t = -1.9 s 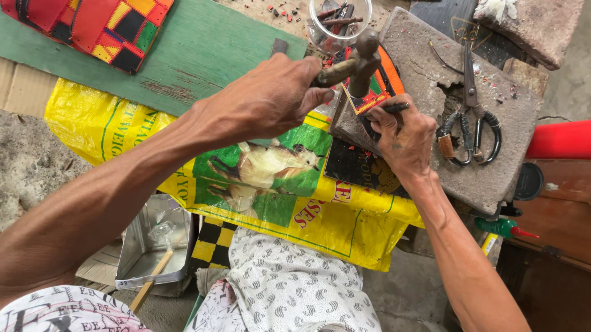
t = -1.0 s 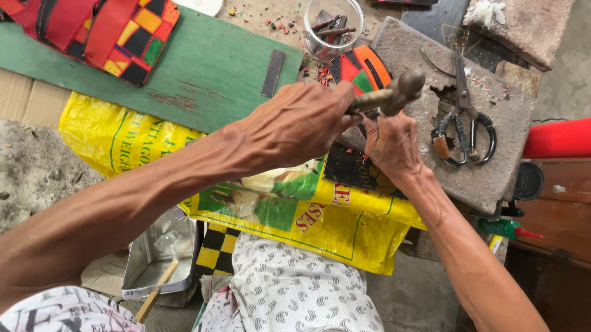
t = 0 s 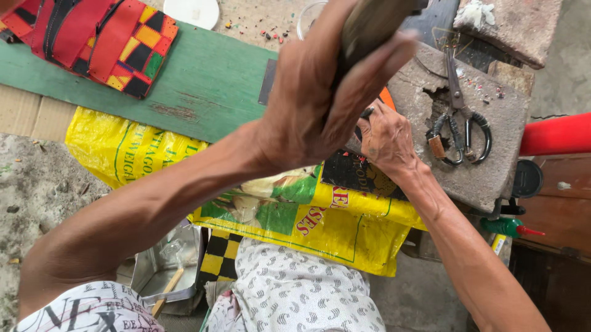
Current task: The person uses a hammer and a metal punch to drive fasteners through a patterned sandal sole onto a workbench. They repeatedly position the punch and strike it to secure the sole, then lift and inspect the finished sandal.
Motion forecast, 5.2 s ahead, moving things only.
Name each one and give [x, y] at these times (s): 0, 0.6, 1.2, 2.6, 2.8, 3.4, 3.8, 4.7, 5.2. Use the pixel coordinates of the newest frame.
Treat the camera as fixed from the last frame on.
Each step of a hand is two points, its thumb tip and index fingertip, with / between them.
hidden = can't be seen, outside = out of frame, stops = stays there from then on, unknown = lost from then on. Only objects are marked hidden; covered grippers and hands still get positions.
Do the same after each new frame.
ball-peen hammer with wooden handle: [365, 32] [299, 121] [317, 104] [338, 109] [370, 41] [320, 118] [324, 104] [379, 62] [232, 127]
dark metal punch: [366, 114] [388, 109] [377, 119] [365, 121] [365, 119] [385, 111] [381, 122] [368, 121] [385, 118]
left hand: [375, 88]/[354, 78] [306, 122]/[299, 119] [333, 100]/[319, 112] [345, 122]/[326, 108] [367, 86]/[341, 74] [312, 127]/[309, 120] [329, 114]/[314, 110] [390, 89]/[365, 75] [252, 128]/[241, 121]
right hand: [359, 121]/[361, 109] [379, 105]/[378, 112] [367, 115]/[368, 118] [355, 124]/[361, 114] [355, 121]/[360, 118] [375, 109]/[375, 114] [370, 120]/[373, 121] [359, 124]/[364, 123] [372, 112]/[374, 121]

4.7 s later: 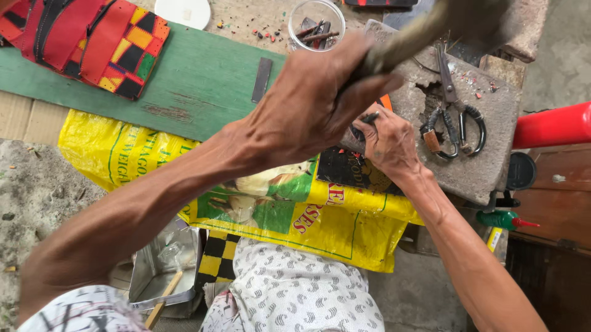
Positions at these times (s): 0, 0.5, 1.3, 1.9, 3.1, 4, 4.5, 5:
ball-peen hammer with wooden handle: [379, 60] [229, 126] [334, 70] [321, 72] [318, 81] [410, 76] [316, 129] [313, 119]
dark metal punch: [368, 119] [385, 116] [386, 120] [398, 131] [378, 128] [377, 128] [376, 128] [386, 125]
patterned leather piece with orange slotted strip: [380, 103] [380, 103] [365, 85] [351, 91] stops
left hand: [390, 88]/[365, 74] [250, 127]/[238, 120] [356, 89]/[333, 76] [332, 85]/[314, 75] [336, 93]/[314, 102] [412, 120]/[383, 103] [321, 133]/[308, 127] [316, 124]/[306, 121]
right hand: [358, 121]/[363, 121] [371, 109]/[374, 119] [388, 113]/[382, 120] [382, 127]/[377, 130] [361, 129]/[372, 127] [366, 130]/[371, 131] [368, 134]/[372, 130] [375, 124]/[375, 125]

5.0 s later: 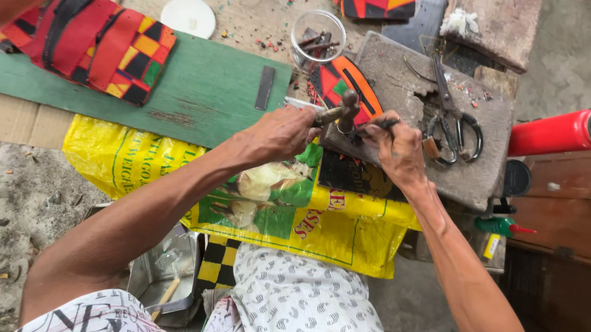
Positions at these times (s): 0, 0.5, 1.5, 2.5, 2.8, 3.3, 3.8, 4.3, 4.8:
ball-peen hammer with wooden handle: [309, 122] [309, 115] [329, 107] [333, 119] [230, 132] [217, 131] [217, 131] [217, 131] [217, 126]
dark metal punch: [379, 124] [368, 120] [376, 116] [379, 119] [380, 120] [400, 112] [383, 109] [371, 109] [366, 105]
patterned leather piece with orange slotted strip: [346, 95] [346, 95] [346, 95] [346, 95] [346, 95] [359, 89] [376, 93] [368, 95] [375, 93]
left hand: [312, 126]/[303, 123] [316, 127]/[303, 120] [331, 118]/[311, 113] [344, 127]/[330, 121] [254, 123]/[241, 119] [345, 93]/[344, 76] [332, 114]/[352, 102] [329, 115]/[345, 96] [256, 128]/[239, 117]
right hand: [368, 124]/[369, 125] [354, 122]/[362, 125] [363, 116]/[368, 117] [359, 129]/[363, 127] [369, 113]/[374, 122] [394, 104]/[391, 114] [377, 103]/[376, 109] [359, 103]/[358, 110] [356, 103]/[355, 110]

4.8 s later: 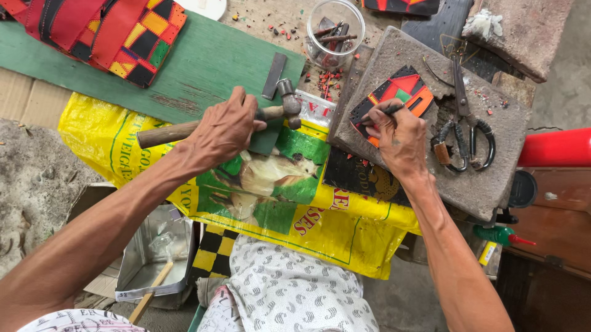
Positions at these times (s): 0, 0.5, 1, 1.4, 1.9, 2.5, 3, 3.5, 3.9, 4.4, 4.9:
ball-peen hammer with wooden handle: [226, 123] [366, 96] [348, 108] [311, 113] [326, 100] [319, 82] [334, 93] [387, 86] [358, 105] [338, 98] [371, 98]
dark metal punch: [383, 112] [373, 116] [386, 112] [396, 109] [389, 118] [383, 113] [381, 113] [379, 117] [383, 117] [389, 117] [383, 122]
left hand: [267, 127]/[249, 114] [376, 109]/[352, 101] [362, 112]/[348, 97] [322, 119]/[307, 116] [339, 103]/[324, 112] [328, 95]/[307, 86] [344, 108]/[322, 96] [393, 103]/[366, 90] [361, 115]/[335, 110] [343, 113]/[320, 101] [377, 117]/[352, 106]
right hand: [374, 109]/[371, 116] [363, 115]/[367, 114] [364, 119]/[369, 113] [388, 104]/[385, 111] [381, 115]/[382, 120] [374, 112]/[375, 117] [367, 113]/[373, 116] [365, 117]/[377, 123] [370, 119]/[378, 120] [379, 116]/[383, 122] [367, 123]/[379, 122]

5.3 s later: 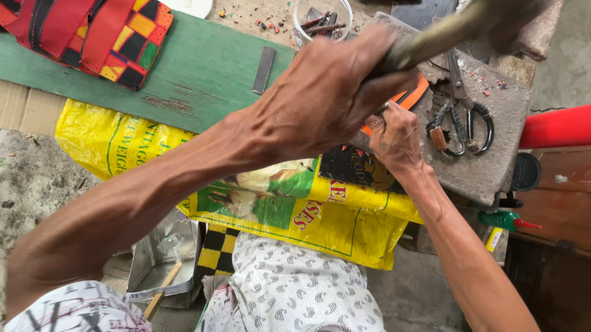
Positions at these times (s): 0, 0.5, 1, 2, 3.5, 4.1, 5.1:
ball-peen hammer with wooden handle: [397, 57] [323, 100] [322, 107] [347, 107] [319, 111] [351, 105] [324, 108]
dark metal punch: [380, 111] [385, 104] [394, 111] [381, 115] [389, 117] [383, 120] [396, 108]
left hand: [406, 83]/[385, 68] [328, 112]/[314, 107] [325, 111]/[315, 112] [374, 117]/[346, 105] [325, 119]/[313, 114] [371, 119]/[344, 108] [337, 122]/[320, 115]
right hand: [364, 113]/[371, 112] [373, 105]/[377, 110] [383, 109]/[384, 112] [370, 116]/[380, 116] [375, 119]/[384, 120] [371, 124]/[377, 121] [386, 111]/[390, 114]

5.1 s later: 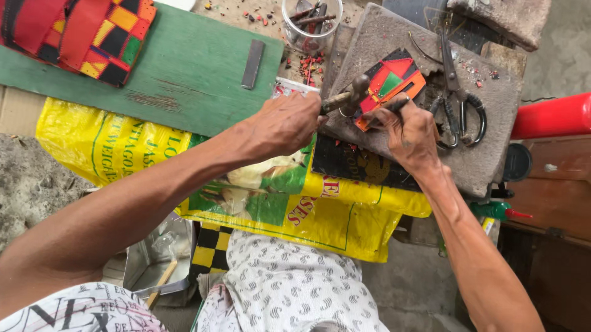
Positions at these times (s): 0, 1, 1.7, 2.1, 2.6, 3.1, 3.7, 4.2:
ball-peen hammer with wooden handle: [316, 109] [316, 108] [345, 123] [349, 123] [339, 127] [248, 112] [227, 125] [227, 125]
dark metal punch: [388, 107] [379, 121] [385, 128] [390, 122] [397, 112] [404, 101] [420, 109] [430, 115]
patterned leather piece with orange slotted strip: [388, 88] [388, 88] [388, 88] [388, 88] [388, 88] [370, 108] [359, 109] [379, 151]
left hand: [328, 123]/[311, 115] [331, 118]/[310, 111] [357, 138]/[335, 126] [356, 138]/[336, 124] [347, 139]/[331, 134] [324, 136]/[340, 88] [339, 104]/[342, 93] [351, 163]/[356, 105]
right hand: [378, 111]/[382, 114] [367, 121]/[373, 121] [374, 126]/[372, 118] [372, 127]/[371, 120] [369, 128]/[371, 121] [395, 110]/[392, 112] [435, 115]/[421, 124] [419, 114]/[421, 111]

